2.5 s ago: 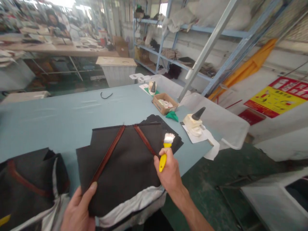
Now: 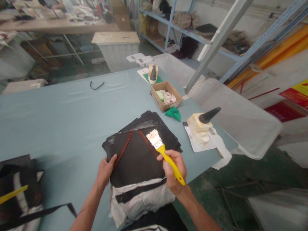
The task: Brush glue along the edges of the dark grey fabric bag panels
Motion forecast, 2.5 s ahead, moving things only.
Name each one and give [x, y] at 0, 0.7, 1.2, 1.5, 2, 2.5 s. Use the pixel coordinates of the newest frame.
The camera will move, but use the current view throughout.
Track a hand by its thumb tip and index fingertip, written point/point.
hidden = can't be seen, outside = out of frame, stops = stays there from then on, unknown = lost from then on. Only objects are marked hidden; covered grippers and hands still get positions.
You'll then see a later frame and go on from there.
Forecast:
yellow-handled glue brush: hidden [128, 151] [124, 145] [145, 139] [151, 132] [163, 135]
dark grey fabric bag panel with brown straps and white lining: [139, 168] [141, 167] [139, 166] [133, 163] [139, 163] [138, 162]
left hand: [118, 154]/[118, 158] [116, 150]/[117, 152] [115, 150]/[118, 151] [115, 149]/[117, 152] [146, 163]/[149, 153] [158, 158]/[159, 145]

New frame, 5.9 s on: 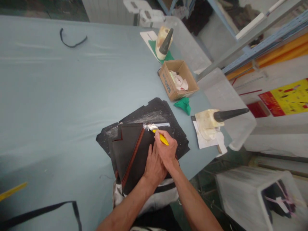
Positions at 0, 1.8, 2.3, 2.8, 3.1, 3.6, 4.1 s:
yellow-handled glue brush: [158, 133] [122, 142] [140, 139] [141, 140] [141, 141] [150, 138] [169, 133]
right hand: [157, 133]/[155, 134] [132, 154]/[133, 143] [134, 140]/[134, 139] unknown

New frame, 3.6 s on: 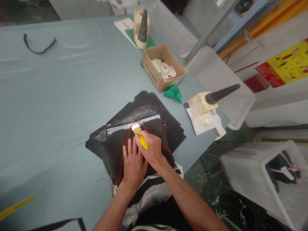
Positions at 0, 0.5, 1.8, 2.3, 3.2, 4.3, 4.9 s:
yellow-handled glue brush: [140, 135] [159, 127] [186, 135] [182, 145] [183, 192] hidden hidden
dark grey fabric bag panel with brown straps and white lining: [140, 159] [140, 159] [140, 159] [144, 165] [167, 173] [265, 185] [188, 196]
left hand: [146, 155]/[142, 141] [147, 153]/[141, 140] [143, 156]/[134, 143] [118, 169]/[103, 164] [160, 185]/[152, 186] [152, 170]/[182, 167] unknown
right hand: [139, 134]/[138, 135] [156, 125]/[153, 127] [181, 138]/[176, 133] [178, 150]/[172, 145] [158, 208]/[169, 202] unknown

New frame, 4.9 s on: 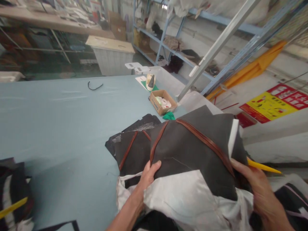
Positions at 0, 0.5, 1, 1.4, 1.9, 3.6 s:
yellow-handled glue brush: hidden [178, 160] [179, 151] [172, 143] [173, 144] [157, 131]
dark grey fabric bag panel with brown straps and white lining: [170, 164] [141, 172] [147, 161] [145, 159] [143, 158] [142, 150]

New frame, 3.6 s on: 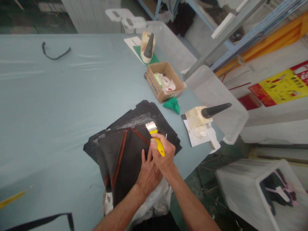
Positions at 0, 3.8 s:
yellow-handled glue brush: [156, 138] [141, 138]
left hand: [163, 166]/[167, 153] [158, 168]/[157, 153]
right hand: [154, 140]/[151, 137] [139, 137]/[136, 138]

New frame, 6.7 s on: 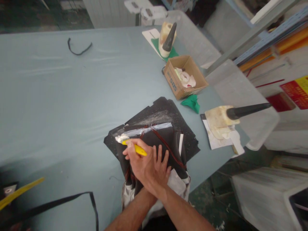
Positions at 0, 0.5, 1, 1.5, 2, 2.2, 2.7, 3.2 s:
yellow-handled glue brush: [131, 146] [161, 136] [153, 133] [154, 134] [148, 136] [168, 132] [176, 130] [195, 132]
right hand: [149, 157]/[152, 146] [161, 134]/[156, 135] [153, 133]/[150, 132] [154, 131]/[148, 132] [150, 138]/[147, 137] [168, 129]/[164, 130] [176, 127]/[172, 129] [193, 133]/[189, 130]

